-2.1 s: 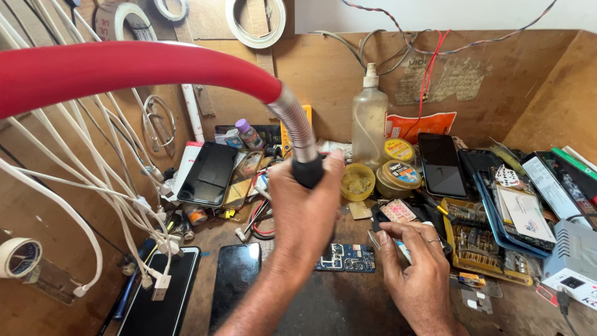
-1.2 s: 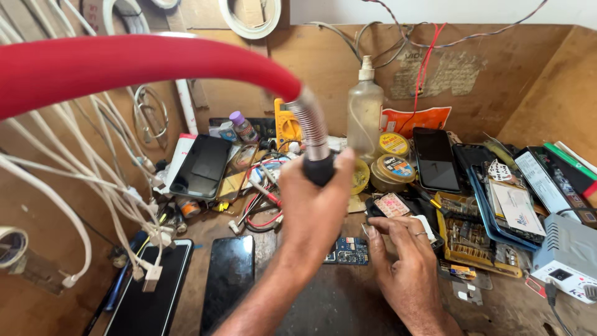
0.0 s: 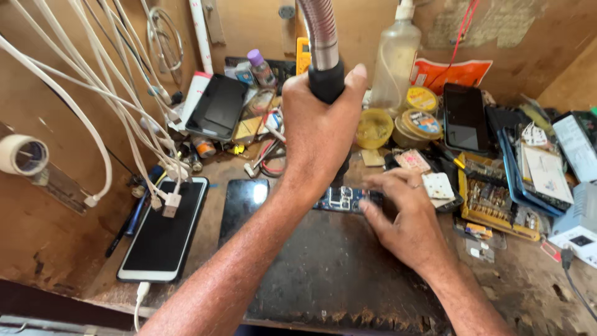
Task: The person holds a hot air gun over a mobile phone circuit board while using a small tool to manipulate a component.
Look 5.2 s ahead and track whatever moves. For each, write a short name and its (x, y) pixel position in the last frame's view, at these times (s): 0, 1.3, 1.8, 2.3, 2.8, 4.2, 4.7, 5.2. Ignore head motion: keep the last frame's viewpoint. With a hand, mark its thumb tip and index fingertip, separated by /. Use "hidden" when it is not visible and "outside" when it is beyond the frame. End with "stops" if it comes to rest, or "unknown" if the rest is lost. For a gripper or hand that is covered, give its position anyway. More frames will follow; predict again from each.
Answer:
hot air gun with black handle and red hose: (326, 84) (332, 93) (349, 97) (336, 91) (344, 97) (333, 94) (349, 96) (330, 92)
blue phone circuit board: (345, 199) (363, 184) stops
left hand: (360, 70)/(351, 107) (367, 80)/(366, 114) (380, 82)/(374, 114) (371, 78)/(369, 109) (371, 78)/(370, 101) (372, 74)/(368, 111) (375, 78)/(366, 114) (367, 84)/(364, 118)
right hand: (364, 209)/(368, 184) (395, 180)/(405, 163) (395, 179)/(406, 162) (398, 179)/(409, 162) (399, 178)/(408, 162) stops

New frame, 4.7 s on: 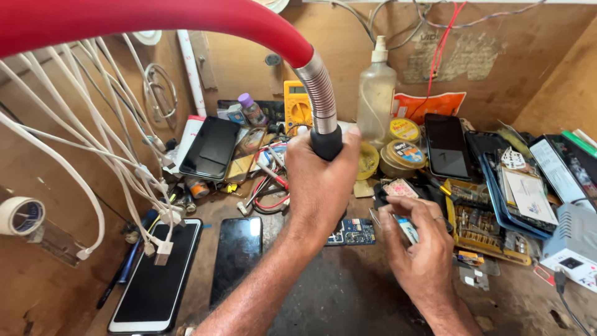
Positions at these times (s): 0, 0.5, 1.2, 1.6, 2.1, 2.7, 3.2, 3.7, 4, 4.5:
hot air gun with black handle and red hose: (326, 145) (309, 140) (312, 132) (313, 139) (342, 150) (318, 142) (317, 141) (314, 139) (312, 139) (317, 145)
left hand: (348, 128)/(344, 159) (342, 132)/(343, 162) (341, 121)/(343, 150) (345, 125)/(347, 155) (372, 136)/(368, 165) (350, 131)/(356, 153) (344, 130)/(342, 159) (345, 129)/(345, 159) (345, 120)/(347, 152) (345, 131)/(347, 163)
right hand: (385, 214)/(394, 199) (386, 212)/(394, 199) (390, 211)/(398, 198) (413, 206)/(402, 199) (411, 207)/(400, 198) (412, 205)/(403, 199) (407, 206)/(400, 205) (404, 207)/(397, 208) (403, 208)/(397, 208) (393, 211)/(392, 207)

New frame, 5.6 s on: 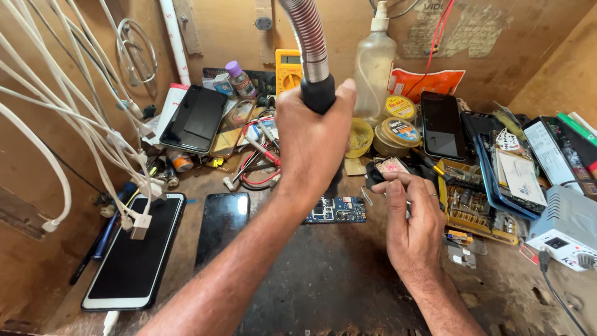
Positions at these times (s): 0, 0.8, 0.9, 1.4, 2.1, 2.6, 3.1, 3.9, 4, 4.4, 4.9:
hot air gun with black handle and red hose: (318, 95) (312, 93) (305, 96) (320, 100) (314, 94) (314, 106) (311, 104) (314, 94) (317, 99) (327, 95) (319, 91)
left hand: (340, 86)/(334, 121) (347, 77)/(341, 113) (345, 83)/(341, 120) (345, 88)/(337, 124) (342, 85)/(332, 120) (344, 96)/(340, 127) (344, 93)/(336, 127) (348, 82)/(336, 117) (346, 89)/(337, 122) (357, 85)/(350, 119) (345, 83)/(338, 116)

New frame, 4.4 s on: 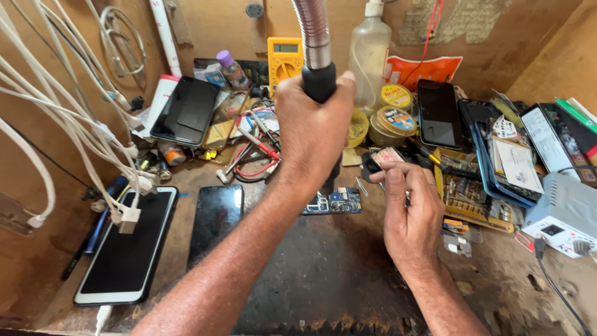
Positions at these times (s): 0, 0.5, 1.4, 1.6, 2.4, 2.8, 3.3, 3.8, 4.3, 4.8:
hot air gun with black handle and red hose: (319, 83) (311, 79) (302, 77) (307, 81) (305, 81) (305, 86) (317, 89) (293, 87) (308, 97) (332, 96)
left hand: (350, 72)/(343, 108) (338, 70)/(331, 106) (333, 71)/(328, 106) (332, 77)/(324, 106) (333, 76)/(330, 105) (340, 80)/(333, 116) (344, 76)/(343, 110) (334, 74)/(331, 111) (345, 79)/(342, 117) (361, 81)/(356, 118)

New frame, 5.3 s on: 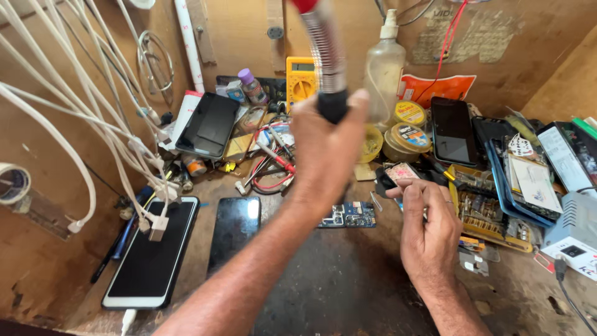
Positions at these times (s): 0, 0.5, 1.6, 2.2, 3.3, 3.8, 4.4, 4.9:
hot air gun with black handle and red hose: (333, 106) (315, 114) (311, 101) (341, 111) (322, 113) (331, 114) (311, 100) (329, 116)
left hand: (363, 92)/(358, 126) (349, 98)/(347, 129) (341, 90)/(339, 123) (369, 101)/(367, 129) (351, 102)/(351, 134) (362, 95)/(361, 128) (347, 90)/(344, 123) (358, 103)/(354, 134)

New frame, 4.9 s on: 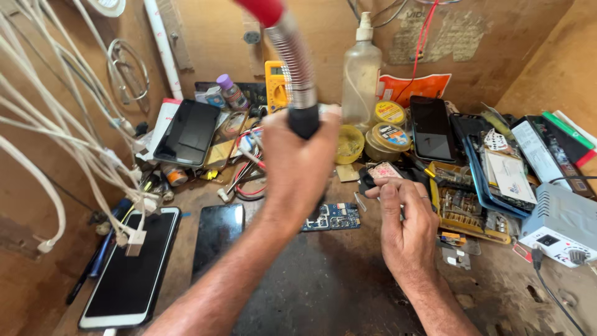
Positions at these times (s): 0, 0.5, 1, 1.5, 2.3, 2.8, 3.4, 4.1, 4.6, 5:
hot air gun with black handle and red hose: (304, 122) (311, 116) (296, 116) (300, 122) (312, 119) (318, 115) (289, 109) (302, 109) (297, 115) (294, 119)
left hand: (332, 108)/(330, 139) (333, 105)/(329, 134) (328, 103)/(327, 134) (330, 106)/(327, 139) (341, 104)/(344, 133) (346, 100)/(343, 130) (320, 97)/(319, 130) (330, 93)/(326, 126) (334, 102)/(329, 137) (330, 104)/(329, 135)

